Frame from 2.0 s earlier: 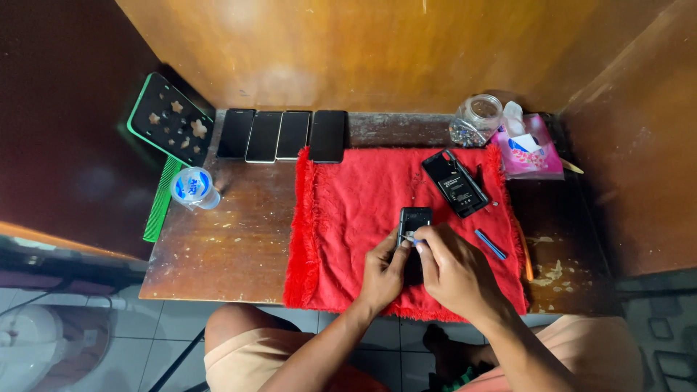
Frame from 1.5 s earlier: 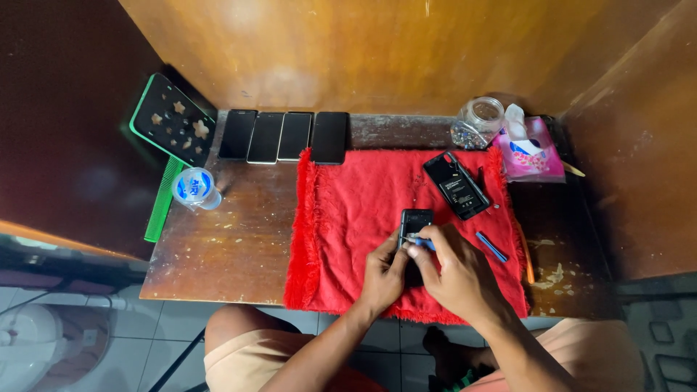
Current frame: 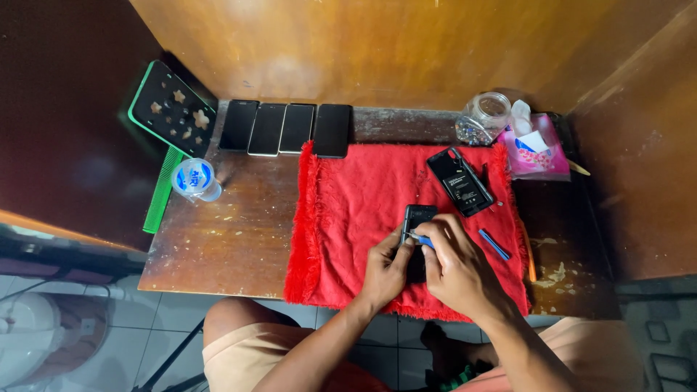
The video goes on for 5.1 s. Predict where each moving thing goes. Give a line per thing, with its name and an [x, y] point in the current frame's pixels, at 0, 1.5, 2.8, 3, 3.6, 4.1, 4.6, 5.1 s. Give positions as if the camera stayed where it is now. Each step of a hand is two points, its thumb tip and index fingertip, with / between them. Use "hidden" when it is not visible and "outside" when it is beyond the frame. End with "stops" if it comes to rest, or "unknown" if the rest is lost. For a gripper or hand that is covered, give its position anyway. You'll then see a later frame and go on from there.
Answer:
small blue-handled screwdriver: [423, 240] [463, 224] hidden hidden [433, 226] [413, 244] stops
left hand: [415, 238]/[417, 216] [404, 232]/[414, 233] [397, 230]/[401, 230] [399, 229]/[402, 229] [402, 225]/[410, 227] [405, 229]/[413, 234] [407, 234]/[413, 225] [405, 240]/[411, 232]
right hand: [423, 243]/[415, 234] [461, 226]/[467, 220] [418, 164]/[422, 167] [435, 156]/[438, 160] [426, 231]/[418, 207] [409, 245]/[403, 241] [413, 245]/[410, 244] [408, 250]/[405, 245]

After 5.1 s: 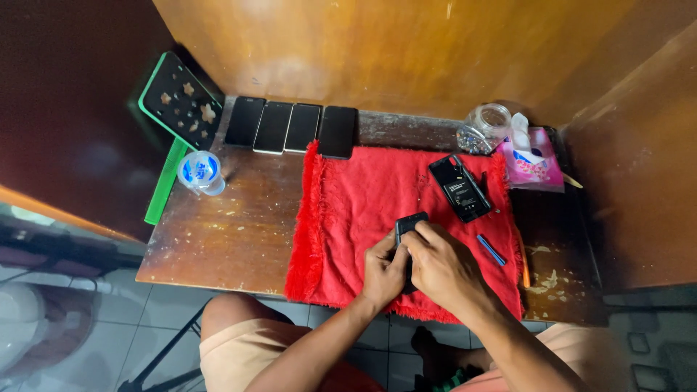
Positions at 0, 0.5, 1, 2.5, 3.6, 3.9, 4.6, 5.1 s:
small blue-handled screwdriver: [417, 243] [417, 243] [414, 240] [413, 239] [459, 231] [460, 217] [462, 187] [423, 238]
left hand: [409, 241]/[415, 234] [412, 237]/[419, 228] [408, 238]/[417, 233] [409, 237]/[417, 238] [402, 230]/[404, 228] [402, 232]/[404, 230] [402, 230]/[407, 228] [408, 239]/[406, 216]
right hand: [411, 251]/[408, 246] [412, 247]/[412, 235] [417, 244]/[419, 244] [418, 245]/[416, 237] [451, 211]/[443, 206] [447, 193]/[440, 195] [451, 193]/[459, 177] [411, 242]/[410, 231]

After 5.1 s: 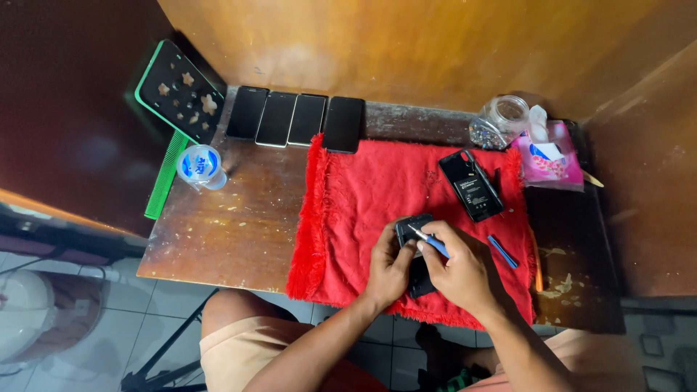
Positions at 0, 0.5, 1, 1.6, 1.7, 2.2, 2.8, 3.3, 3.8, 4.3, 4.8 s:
small blue-handled screwdriver: [430, 240] [423, 241] [418, 240] [412, 238] [413, 235] [424, 233] [422, 231] [426, 233] [420, 231] stops

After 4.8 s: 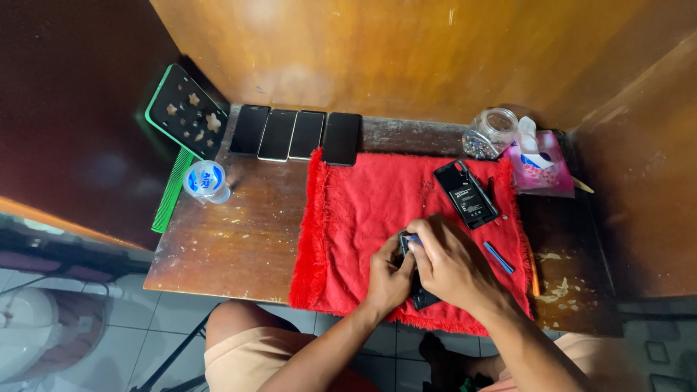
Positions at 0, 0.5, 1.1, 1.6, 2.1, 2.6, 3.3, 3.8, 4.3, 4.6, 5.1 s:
small blue-handled screwdriver: [415, 238] [416, 237] [441, 231] [461, 231] hidden hidden [441, 253] [424, 259] [424, 252] [418, 251] hidden
right hand: [409, 244]/[405, 233] [412, 241]/[409, 237] [432, 231]/[430, 229] [458, 232]/[461, 212] [453, 199]/[446, 202] [448, 178]/[444, 176] [430, 255]/[422, 237] [417, 258]/[412, 251] [417, 251]/[411, 248] [414, 252]/[417, 255] [424, 259]/[408, 253]

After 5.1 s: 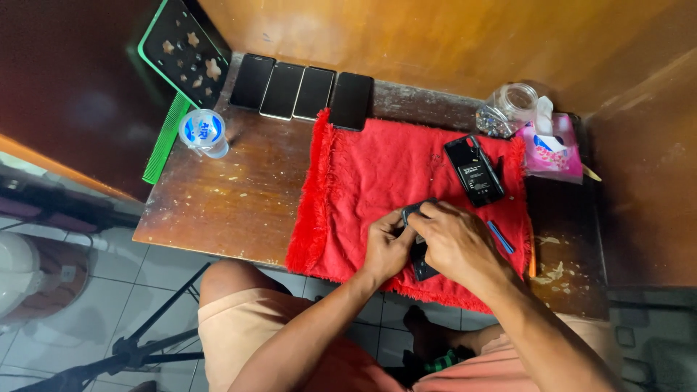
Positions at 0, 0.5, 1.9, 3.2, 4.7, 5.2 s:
small blue-handled screwdriver: hidden hidden [425, 222] [431, 223] [478, 176] [462, 200]
right hand: [429, 233]/[413, 226] [428, 234]/[418, 227] [422, 228]/[418, 213] [429, 228]/[428, 221] [461, 168]/[456, 170] [459, 157]/[455, 157]

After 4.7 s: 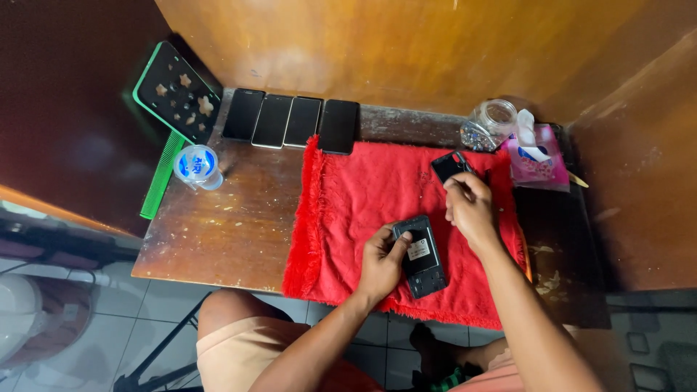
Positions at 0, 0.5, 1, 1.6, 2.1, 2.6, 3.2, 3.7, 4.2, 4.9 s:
small blue-handled screwdriver: [466, 192] [452, 216] [434, 245] [425, 244] [425, 242] [425, 240] hidden hidden hidden [422, 231]
left hand: [410, 234]/[414, 230] [411, 233]/[414, 229] [415, 237]/[408, 223] [411, 235]/[407, 219] [407, 233]/[404, 219] [411, 234]/[408, 216] [413, 238]/[409, 222] stops
right hand: [449, 184]/[445, 186] [446, 174]/[443, 174] [427, 252]/[419, 234] [421, 241]/[414, 234] [419, 241]/[414, 233] [420, 242]/[417, 232] [422, 240]/[420, 239] [411, 243]/[430, 233] [410, 239]/[424, 229] [419, 240]/[415, 221]

